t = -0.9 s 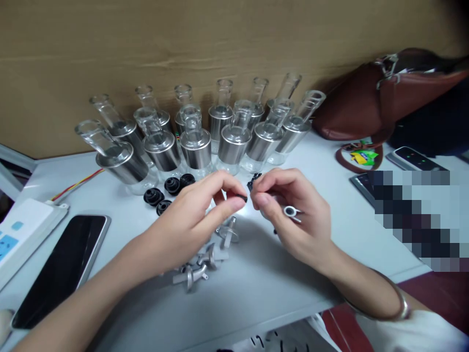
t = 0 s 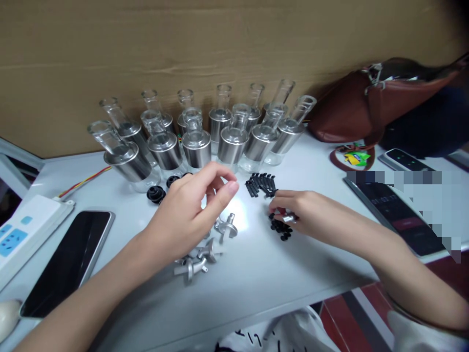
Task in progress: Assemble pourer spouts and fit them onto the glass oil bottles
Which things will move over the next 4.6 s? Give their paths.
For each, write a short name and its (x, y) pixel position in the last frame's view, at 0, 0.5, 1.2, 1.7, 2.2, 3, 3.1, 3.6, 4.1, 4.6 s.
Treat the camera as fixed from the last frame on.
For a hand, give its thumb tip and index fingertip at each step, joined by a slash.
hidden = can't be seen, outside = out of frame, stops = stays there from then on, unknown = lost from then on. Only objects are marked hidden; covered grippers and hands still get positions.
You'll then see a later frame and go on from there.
silver pourer spout: (290, 217) (292, 217) (301, 230) (296, 231) (310, 228) (300, 232) (294, 223) (266, 215) (259, 212) (269, 240)
black ribbed stopper: hidden hidden hidden hidden hidden (281, 229) (276, 228) (252, 222) (250, 217) (263, 241)
left hand: (232, 185)/(233, 189) (232, 185)/(232, 189) (233, 184)/(232, 188) (233, 187)/(232, 189) (232, 188)/(232, 189) (287, 249)/(274, 219) (287, 246)/(270, 216) (254, 228)/(254, 213) (248, 224)/(250, 214) (267, 247)/(251, 235)
right hand: (286, 215)/(273, 220) (283, 213)/(276, 219) (288, 236)/(273, 216) (280, 231)/(271, 222) (292, 231)/(281, 217) (278, 236)/(282, 227) (272, 227)/(273, 223) (260, 215)/(264, 211) (257, 212)/(250, 211) (265, 234)/(276, 260)

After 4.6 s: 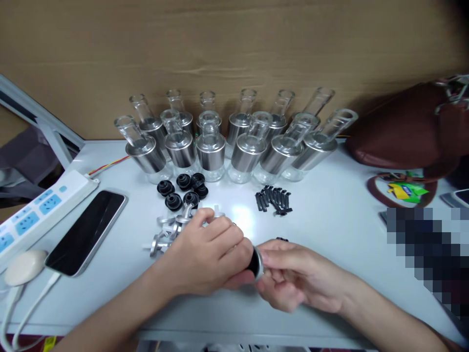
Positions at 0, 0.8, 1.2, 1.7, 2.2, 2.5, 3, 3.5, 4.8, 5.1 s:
silver pourer spout: (261, 264) (249, 257) (242, 242) (279, 197) (268, 198) (258, 208) (213, 232) hidden hidden hidden
black ribbed stopper: (253, 263) (236, 254) (227, 242) (164, 175) (170, 192) hidden hidden hidden hidden hidden
pile of silver spouts: (171, 233) (171, 233) (171, 233) (171, 233) (171, 233) (171, 233) (171, 233) (184, 244) (181, 247) (191, 252)
left hand: (254, 272)/(244, 252) (237, 250)/(226, 244) (228, 243)/(220, 240) (157, 186)/(158, 166) (177, 187)/(184, 179) (177, 190)/(185, 182) (175, 190)/(187, 181) (162, 237)/(164, 219) (186, 264)/(187, 230) (185, 284)/(199, 265)
right hand: (256, 257)/(265, 287) (249, 264)/(254, 282) (247, 254)/(259, 256) (287, 193)/(286, 224) (273, 202)/(269, 200) (262, 210)/(258, 206) (221, 235)/(213, 229) (194, 292)/(205, 208) (173, 289)/(180, 214) (217, 298)/(207, 226)

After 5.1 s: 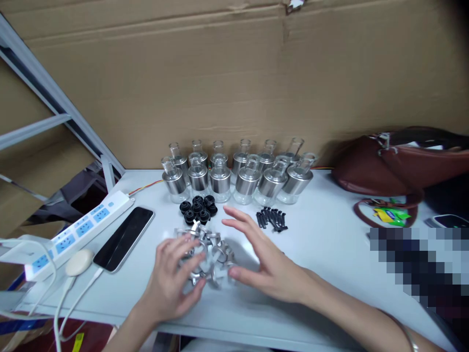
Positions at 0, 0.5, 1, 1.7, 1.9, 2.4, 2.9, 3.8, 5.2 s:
silver pourer spout: hidden (234, 266) (232, 269) (249, 241) (261, 235) (265, 249) (267, 250) (266, 249) (267, 246)
small black spout cap: hidden hidden hidden hidden hidden hidden hidden (277, 252) (277, 235)
left hand: (201, 278)/(212, 260) outside/(303, 346) (288, 345)/(301, 347) (285, 332)/(287, 323) (267, 290)/(261, 260) (269, 271)/(264, 252) (269, 271)/(277, 245) (267, 274)/(276, 245) (262, 267)/(274, 245)
right hand: (226, 272)/(219, 225) (248, 264)/(246, 270) (240, 272)/(238, 274) (256, 251)/(253, 249) (270, 242)/(269, 240) (275, 248)/(268, 245) (282, 235)/(277, 236) (274, 245)/(275, 253) (272, 239)/(272, 233)

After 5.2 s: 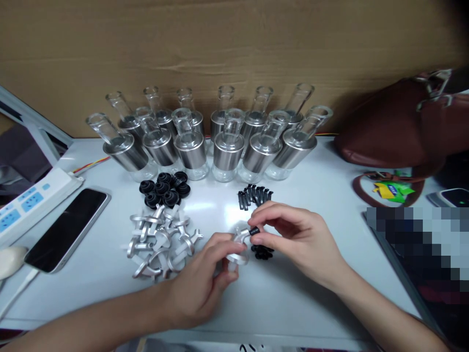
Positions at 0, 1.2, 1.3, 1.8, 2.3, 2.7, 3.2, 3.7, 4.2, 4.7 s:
silver pourer spout: (239, 247) (236, 252) (237, 254) (244, 262) (247, 261) (253, 236) (256, 231) (256, 225) (256, 231) (245, 237)
small black spout cap: (254, 231) (251, 234) (253, 236) (260, 246) (264, 252) hidden hidden hidden hidden hidden
black ribbed stopper: hidden hidden hidden hidden hidden hidden (148, 188) (149, 188) (220, 237) (223, 239)
left hand: (230, 275)/(249, 248) (229, 282)/(248, 252) (230, 285)/(249, 255) (234, 291)/(256, 265) (232, 285)/(251, 258) (220, 298)/(235, 251) (160, 181)/(158, 181) (157, 183)/(155, 179) (209, 238)/(211, 232) (216, 248)/(213, 240)
right hand: (247, 237)/(248, 229) (255, 232)/(231, 218) (254, 234)/(226, 230) (259, 248)/(236, 253) (262, 254)/(244, 253) (269, 224)/(262, 228) (272, 221)/(264, 225) (272, 218)/(264, 220) (269, 228)/(260, 225) (255, 239)/(252, 235)

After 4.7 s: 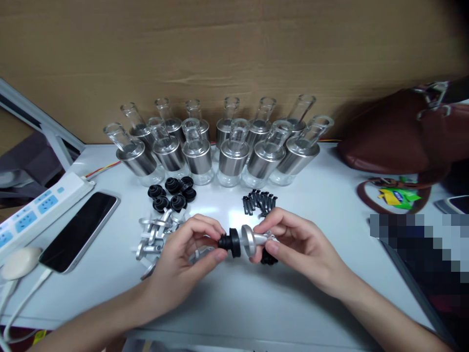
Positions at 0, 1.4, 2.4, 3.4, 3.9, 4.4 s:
silver pourer spout: (252, 241) (245, 252) (240, 250) (240, 273) (242, 280) (247, 293)
small black spout cap: hidden hidden hidden (241, 297) (243, 313) (249, 325)
black ribbed stopper: (231, 242) (229, 253) (228, 250) (238, 255) (241, 259) (246, 273)
left hand: (223, 250)/(221, 243) (225, 262)/(231, 253) (229, 259)/(224, 238) (233, 276)/(246, 245) (236, 277)/(237, 246) (243, 285)/(242, 260)
right hand: (262, 243)/(258, 239) (252, 257)/(248, 252) (243, 257)/(238, 250) (253, 263)/(243, 244) (248, 285)/(243, 250) (249, 311)/(250, 269)

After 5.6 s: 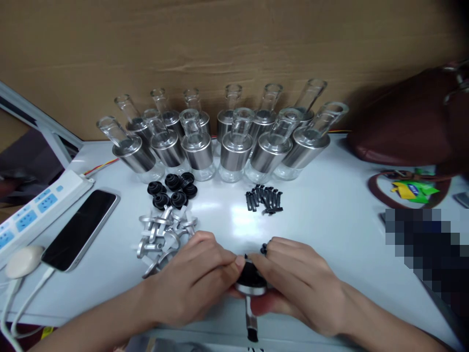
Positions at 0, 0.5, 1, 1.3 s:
silver pourer spout: (251, 294) (258, 288) (264, 288) (258, 281)
small black spout cap: (252, 334) (282, 308) (277, 271) (273, 266)
black ribbed stopper: (250, 274) (246, 277) (243, 280) (240, 282)
left hand: (234, 271)/(245, 272) (249, 306)/(249, 272) (257, 286)/(257, 269) (265, 291)/(256, 274)
right hand: (257, 313)/(256, 282) (268, 273)/(258, 284) (251, 260)/(273, 299) (246, 263)/(270, 303)

